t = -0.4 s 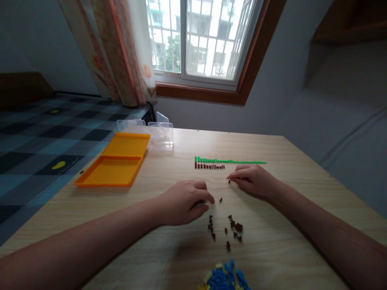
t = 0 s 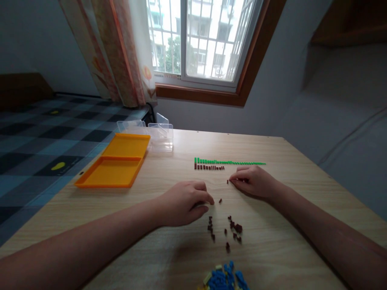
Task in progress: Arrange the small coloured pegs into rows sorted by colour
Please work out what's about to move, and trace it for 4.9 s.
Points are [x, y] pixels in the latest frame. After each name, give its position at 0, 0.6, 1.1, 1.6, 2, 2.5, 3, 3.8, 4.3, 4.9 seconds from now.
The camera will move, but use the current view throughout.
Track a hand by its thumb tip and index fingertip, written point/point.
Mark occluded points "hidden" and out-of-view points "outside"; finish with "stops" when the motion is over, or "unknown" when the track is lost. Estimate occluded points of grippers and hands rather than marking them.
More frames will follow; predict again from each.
thin brown peg: [228, 182] [229, 174] [226, 168] stops
thin brown peg: [220, 201] [220, 201] [220, 201] [220, 201] [220, 201] [220, 200] [224, 192] [232, 176] [231, 170] [231, 171]
right hand: [235, 182]/[230, 185] [232, 176]/[230, 178] [228, 170]/[226, 172] [228, 169]/[225, 171] [228, 174]/[225, 176] [225, 202]/[220, 204] [229, 193]/[226, 195] [237, 177]/[234, 179] [238, 172]/[234, 173] [236, 172]/[232, 172]

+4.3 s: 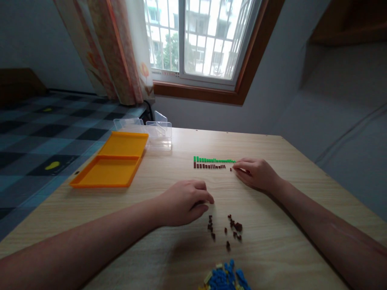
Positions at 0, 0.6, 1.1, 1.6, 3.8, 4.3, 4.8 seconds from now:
right hand: [237, 171]/[233, 172] [235, 171]/[232, 171] [231, 170]/[227, 171] [232, 170]/[226, 170] [239, 223]/[230, 211] [241, 218]/[237, 211] [242, 217]/[241, 213]

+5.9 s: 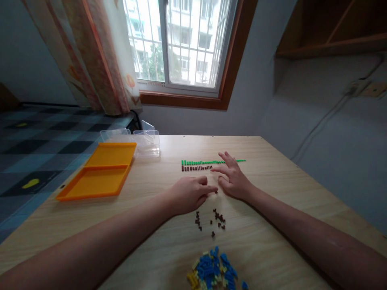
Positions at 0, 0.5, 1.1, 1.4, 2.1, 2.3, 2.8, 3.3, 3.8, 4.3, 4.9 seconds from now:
short brown peg: [216, 192] [217, 195] [215, 194] [214, 195] hidden hidden hidden hidden [214, 192] [212, 183] [209, 173]
left hand: [205, 195]/[218, 192] [208, 196]/[218, 195] [207, 196]/[216, 195] [207, 196]/[215, 195] [208, 197]/[215, 195] [208, 196]/[215, 195] [207, 196]/[214, 195] [207, 197]/[215, 195] [204, 193]/[212, 192] [200, 184]/[205, 185] [200, 183]/[205, 185]
right hand: [221, 178]/[212, 172] [214, 174]/[208, 169] [214, 173]/[209, 170] [221, 171]/[216, 172] [212, 173]/[207, 168] [212, 173]/[207, 169] [212, 173]/[207, 168] [212, 173]/[207, 168] [222, 172]/[214, 175] [217, 183]/[210, 188] [215, 173]/[211, 174]

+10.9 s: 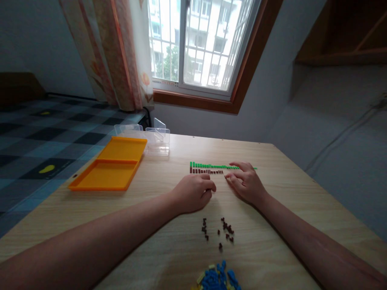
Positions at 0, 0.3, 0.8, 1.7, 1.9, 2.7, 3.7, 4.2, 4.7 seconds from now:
small brown peg: hidden hidden hidden [224, 219] [224, 219] [224, 220] [219, 210] stops
left hand: [209, 191]/[214, 194] [209, 192]/[215, 194] [209, 192]/[215, 194] [208, 198]/[211, 204] [208, 214]/[205, 213] [206, 210]/[200, 202] [205, 218]/[195, 204] [204, 228]/[196, 209] [201, 222]/[196, 205]
right hand: [230, 175]/[226, 178] [230, 172]/[225, 175] [230, 171]/[225, 171] [227, 190]/[235, 198] [225, 208]/[241, 208] [225, 218]/[236, 216] [223, 211]/[219, 212] [227, 216]/[224, 213] [226, 214]/[223, 211]

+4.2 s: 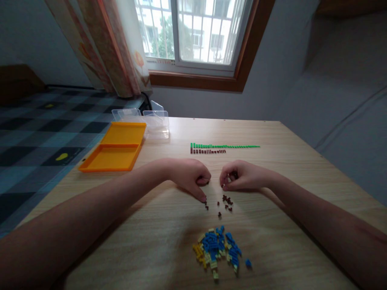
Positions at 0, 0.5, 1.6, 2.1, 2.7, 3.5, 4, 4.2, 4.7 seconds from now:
small brown peg: [204, 199] [202, 196] [205, 193] [208, 190] [214, 185] stops
small brown peg: hidden [206, 198] [206, 198] [206, 198] [205, 198] [206, 190] [206, 190] [204, 193] hidden
left hand: [203, 201]/[195, 185] [201, 196]/[195, 182] [204, 192]/[196, 180] [205, 191]/[197, 180] [208, 194]/[197, 182] [209, 212]/[203, 191] [198, 203]/[200, 185] [200, 191]/[197, 179] [205, 192]/[198, 180]
right hand: [226, 190]/[223, 188] [225, 189]/[222, 187] [226, 196]/[229, 184] [226, 198]/[229, 184] [223, 199]/[228, 186] [222, 189]/[231, 184] [225, 195]/[232, 185] [217, 197]/[229, 187] [211, 203]/[223, 190]

